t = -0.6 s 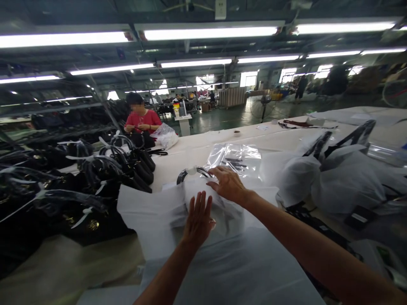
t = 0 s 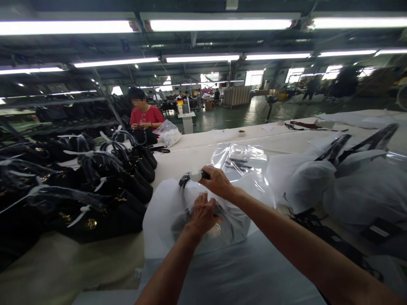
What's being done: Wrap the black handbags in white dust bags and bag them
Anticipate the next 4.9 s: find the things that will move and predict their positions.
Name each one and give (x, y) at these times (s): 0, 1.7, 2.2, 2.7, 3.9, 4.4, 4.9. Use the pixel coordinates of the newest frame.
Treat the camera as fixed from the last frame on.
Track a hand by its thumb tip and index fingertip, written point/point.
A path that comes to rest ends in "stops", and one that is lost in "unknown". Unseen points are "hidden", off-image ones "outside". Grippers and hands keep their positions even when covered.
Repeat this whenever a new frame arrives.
black handbag: (207, 216) hidden outside outside hidden hidden hidden
white translucent dust wrap: (191, 220) hidden outside outside hidden hidden hidden
right hand: (197, 179)/(202, 180) (211, 218)/(209, 212) (203, 228)/(199, 227) outside outside unknown

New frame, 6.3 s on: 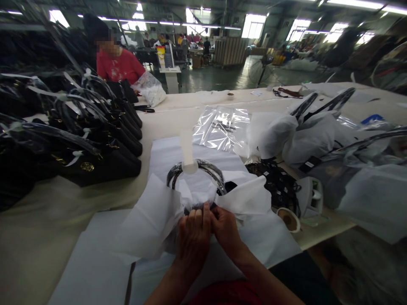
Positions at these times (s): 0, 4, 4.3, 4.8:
black handbag: (200, 206) (199, 197) stops
white translucent dust wrap: (198, 208) (197, 193) stops
black hang tag with cord: hidden (293, 191) (263, 235) (246, 255)
left hand: (203, 222)/(206, 207) (240, 223)/(235, 219) (238, 215)/(240, 214) (222, 224)/(219, 223)
right hand: (206, 210)/(208, 221) (303, 184)/(291, 180) (288, 242)/(274, 239) (265, 255)/(256, 256)

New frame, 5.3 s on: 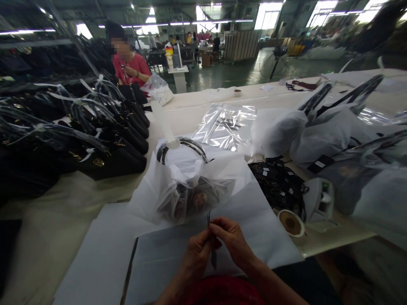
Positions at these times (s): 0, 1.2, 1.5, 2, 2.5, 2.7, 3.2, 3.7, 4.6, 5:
black hang tag with cord: (213, 250) (210, 234) (209, 233) (208, 227) (202, 241) (201, 245) (201, 247) (205, 226) (193, 215) (192, 215)
left hand: (216, 236)/(218, 247) (211, 228)/(212, 228) (210, 228)/(211, 228) (203, 230)/(201, 230) (206, 223)/(205, 233) (203, 222)/(203, 230) (174, 178)/(151, 150) (185, 221)/(192, 220) (170, 193)/(177, 189) (171, 195)/(174, 196)
right hand: (209, 224)/(209, 230) (212, 226)/(212, 235) (211, 226)/(212, 235) (214, 224)/(212, 232) (206, 233)/(203, 237) (202, 231)/(199, 238) (207, 221)/(205, 234) (203, 204)/(200, 210) (176, 193)/(173, 195) (178, 193)/(175, 194)

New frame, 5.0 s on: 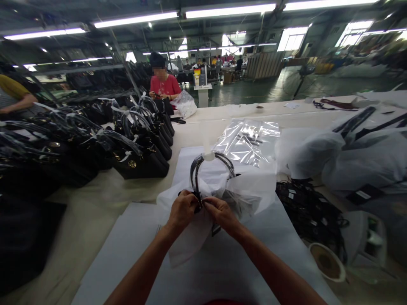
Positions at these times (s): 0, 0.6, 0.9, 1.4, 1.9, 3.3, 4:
black hang tag with cord: (216, 229) (215, 228) (219, 232) (226, 238) (233, 245) (211, 220) (207, 211)
left hand: (196, 203)/(200, 206) (195, 198)/(191, 201) (192, 203)/(188, 205) (201, 226)/(197, 229) (195, 229)/(198, 233) (203, 245)/(200, 244) (198, 236)/(200, 229)
right hand: (204, 203)/(199, 203) (206, 207)/(203, 205) (206, 207)/(206, 208) (209, 216)/(203, 214) (219, 234)/(216, 220) (208, 224)/(209, 219) (201, 234)/(197, 226)

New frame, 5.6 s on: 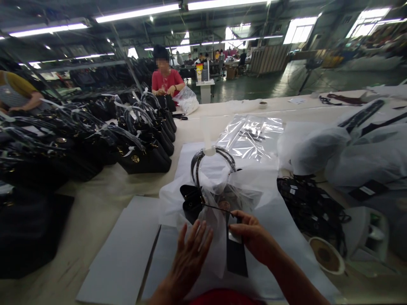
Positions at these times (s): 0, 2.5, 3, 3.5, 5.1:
black handbag: (213, 199) (237, 197) (220, 211) (218, 206) (218, 206)
white translucent dust wrap: (215, 202) (255, 178) (222, 197) (213, 190) (213, 190)
white paper sheet: (122, 248) (122, 248) (122, 248) (122, 248) (179, 189)
left hand: (201, 248)/(212, 236) (224, 256)/(226, 266) (216, 277)/(221, 281) (156, 263)/(152, 250) (149, 226)/(147, 205)

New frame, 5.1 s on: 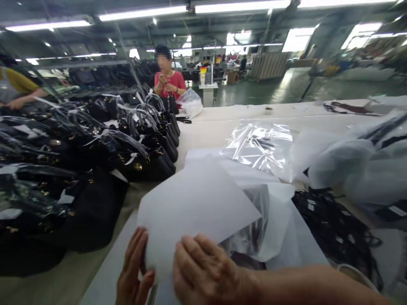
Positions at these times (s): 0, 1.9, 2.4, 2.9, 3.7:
white paper sheet: (194, 212) hidden hidden hidden (231, 200)
clear plastic bag: (262, 145) (262, 145) (256, 141) (239, 150) (233, 152)
right hand: (179, 283)/(174, 268) (246, 162)/(243, 164) (239, 154)/(241, 157) (224, 170)/(227, 171) (243, 166)/(240, 167)

